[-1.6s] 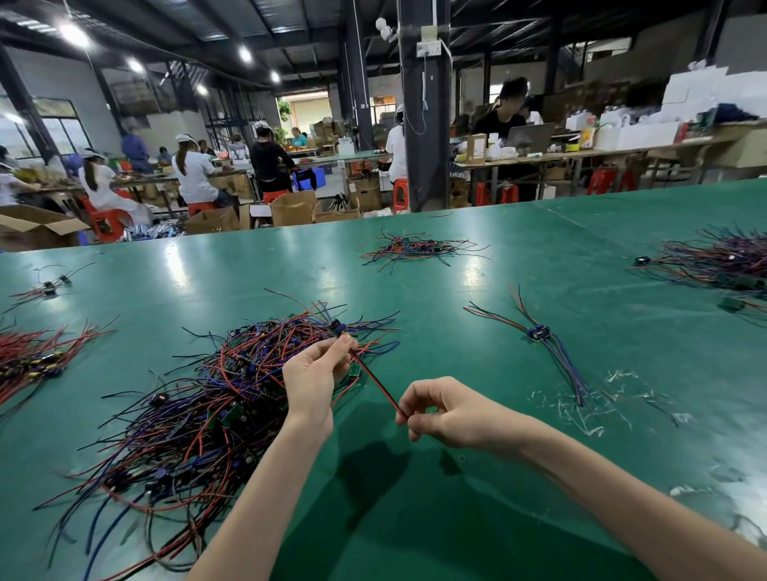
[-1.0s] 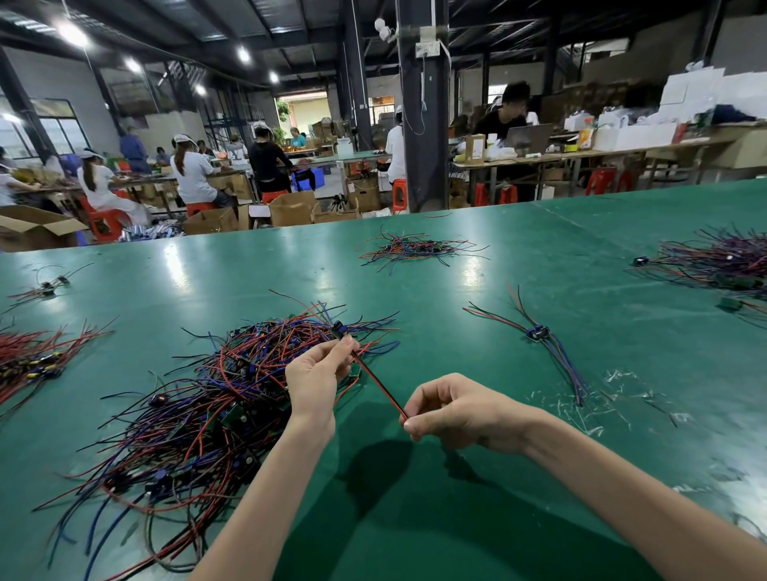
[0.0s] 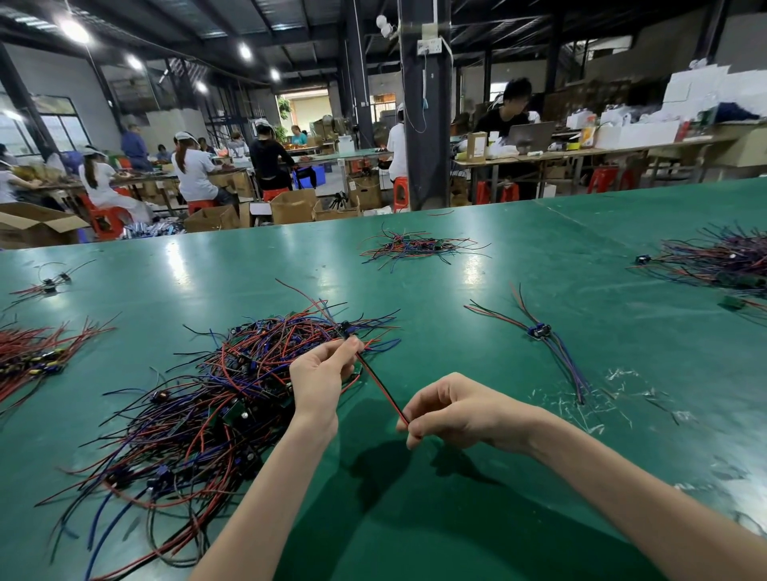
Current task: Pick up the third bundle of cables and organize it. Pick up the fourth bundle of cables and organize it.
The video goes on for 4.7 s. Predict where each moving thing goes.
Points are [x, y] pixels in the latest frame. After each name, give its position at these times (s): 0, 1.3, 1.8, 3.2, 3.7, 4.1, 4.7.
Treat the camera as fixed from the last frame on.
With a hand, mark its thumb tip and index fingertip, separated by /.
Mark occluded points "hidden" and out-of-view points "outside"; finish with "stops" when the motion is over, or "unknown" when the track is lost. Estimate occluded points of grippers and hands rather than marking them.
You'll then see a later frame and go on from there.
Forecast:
small circuit board with colored wires: [356, 346] [489, 307] [555, 335] stops
small circuit board with red, blue and black wires: hidden hidden hidden [363, 359] [345, 340] [381, 344] [435, 380]
left hand: [355, 340]/[360, 342] [405, 369]/[419, 383] [400, 368]/[418, 385] [356, 371]/[358, 366] [333, 346]/[345, 343] [374, 354]/[380, 334] [433, 397]/[444, 394]
right hand: [410, 432]/[401, 433] [487, 324]/[484, 332] [573, 353]/[575, 363] [470, 362]/[479, 373] [446, 367]/[452, 380] [427, 371]/[418, 379] [439, 361]/[436, 366]

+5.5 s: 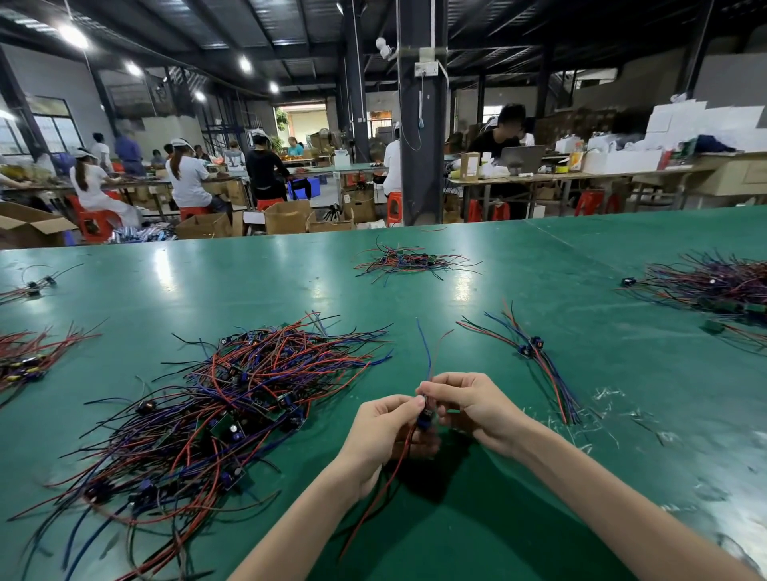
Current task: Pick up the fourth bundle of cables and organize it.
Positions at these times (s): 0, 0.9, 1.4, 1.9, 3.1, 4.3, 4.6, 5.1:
small circuit board with red, blue and black wires: [424, 417] [421, 430] [425, 432] [424, 434] [417, 433] [417, 435] [412, 431] [409, 429]
left hand: [425, 402]/[436, 414] [429, 413]/[436, 422] [437, 418]/[440, 427] [437, 419]/[442, 429] [424, 420]/[435, 426] [430, 422]/[432, 431] [425, 418]/[429, 428] [422, 418]/[425, 427]
right hand: [417, 391]/[418, 397] [422, 383]/[432, 384] [458, 356]/[466, 364] [479, 350]/[480, 359] [406, 400]/[424, 409] [459, 352]/[468, 369] [463, 353]/[465, 368] [466, 353]/[466, 362]

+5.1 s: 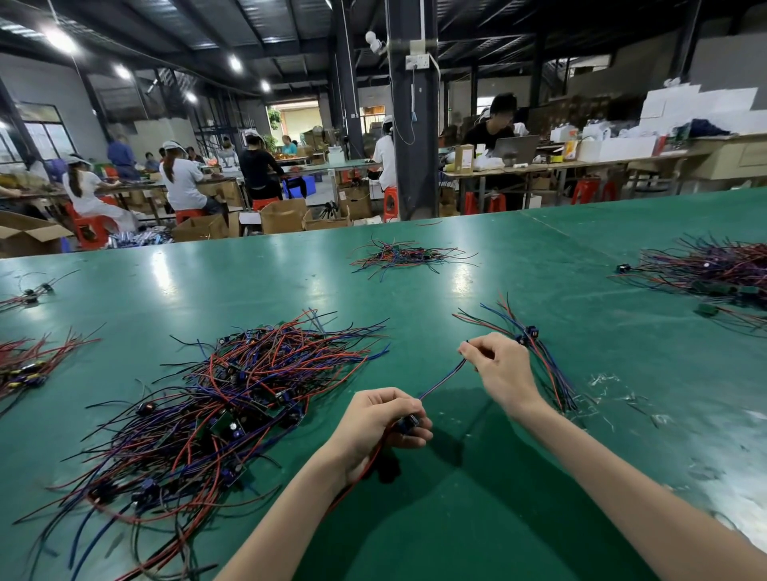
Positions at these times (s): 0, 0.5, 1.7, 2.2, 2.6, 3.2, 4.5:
small circuit board with red, blue and black wires: [406, 422] [404, 422] [406, 423] [405, 422] [404, 422] [414, 429] [394, 401]
left hand: [418, 410]/[421, 419] [416, 408]/[419, 417] [419, 408]/[420, 417] [417, 406]/[420, 416] [416, 406]/[419, 412] [428, 414]/[427, 422] [401, 383]/[406, 390]
right hand: [461, 345]/[462, 354] [462, 338]/[467, 346] [462, 340]/[463, 346] [461, 336]/[453, 351] [408, 391]/[407, 400] [450, 355]/[458, 365] [421, 364]/[420, 383]

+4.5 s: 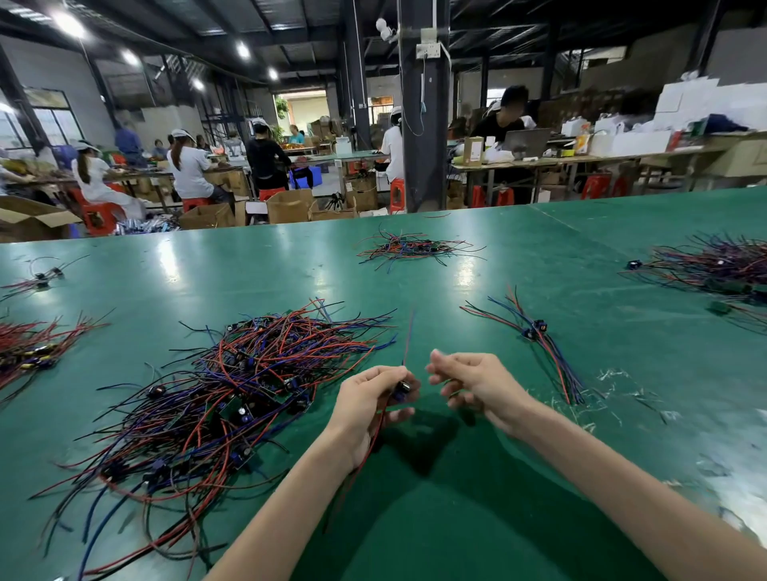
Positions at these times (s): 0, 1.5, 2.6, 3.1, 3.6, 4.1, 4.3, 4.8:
small circuit board with red, blue and black wires: [401, 389] [416, 377] [406, 373] [374, 358] [371, 357] [369, 352] [365, 352] [355, 347]
left hand: [409, 372]/[414, 379] [421, 387]/[420, 377] [411, 375]/[411, 383] [378, 356]/[379, 358] [375, 355]/[376, 357] [371, 347]/[373, 346] [366, 346]/[369, 345] [356, 346]/[359, 344]
right hand: [429, 354]/[427, 373] [412, 399]/[406, 399] [408, 407]/[407, 411] [390, 429]/[398, 436] [401, 432]/[397, 434] [406, 425]/[402, 429] [408, 417]/[407, 424] [412, 413]/[398, 413]

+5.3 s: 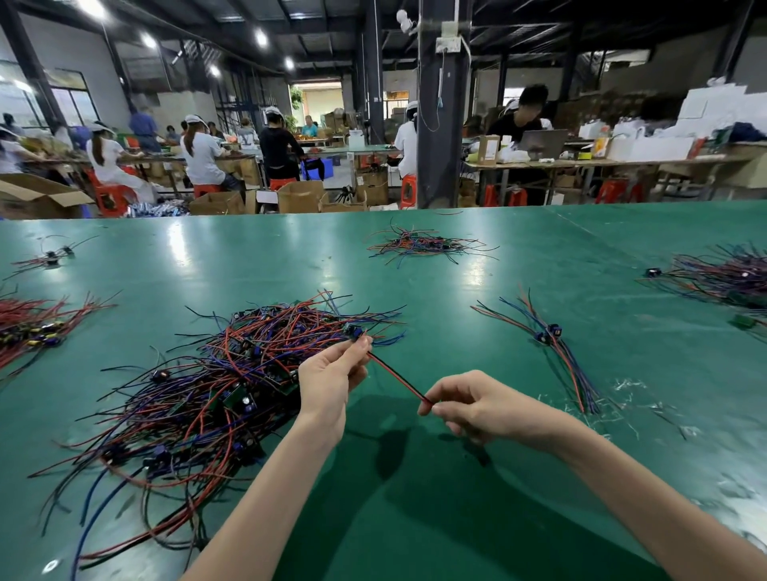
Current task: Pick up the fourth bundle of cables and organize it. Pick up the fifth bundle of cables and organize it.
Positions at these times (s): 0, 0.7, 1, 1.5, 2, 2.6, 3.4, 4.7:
small circuit board with red, blue and black wires: [366, 347] [428, 377] [527, 291] [566, 348] [556, 342] stops
small circuit board with long multicolored wires: hidden hidden hidden hidden hidden hidden [412, 390] [430, 402]
left hand: [367, 340]/[369, 342] [427, 381]/[433, 387] [421, 371]/[432, 386] [418, 374]/[433, 389] [371, 360]/[375, 368] [322, 356]/[323, 356] [412, 378]/[424, 368] [431, 392]/[437, 400]
right hand: [430, 406]/[420, 416] [428, 404]/[436, 413] [524, 306]/[518, 315] [574, 360]/[574, 369] [532, 348]/[547, 332] [466, 364]/[465, 348] [418, 378]/[412, 377] [434, 384]/[430, 372]

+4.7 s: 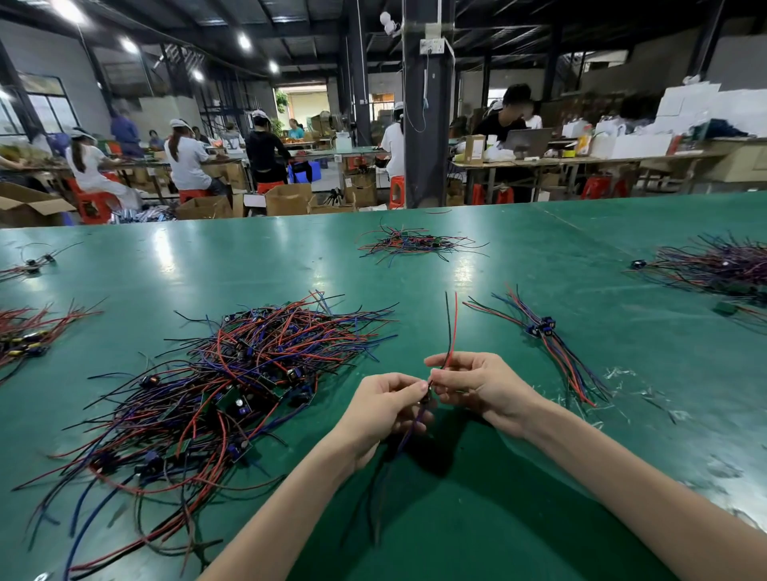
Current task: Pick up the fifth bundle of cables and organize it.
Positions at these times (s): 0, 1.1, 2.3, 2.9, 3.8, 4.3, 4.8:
small circuit board with long multicolored wires: [425, 397] [416, 380] [427, 400] [428, 405] [420, 404] stops
left hand: [426, 387]/[432, 394] [417, 369]/[426, 371] [437, 387]/[435, 396] [438, 392]/[436, 399] stops
right hand: [429, 379]/[425, 367] [410, 358]/[417, 351] [437, 345]/[437, 346] [454, 336]/[454, 341] [466, 324]/[471, 331] stops

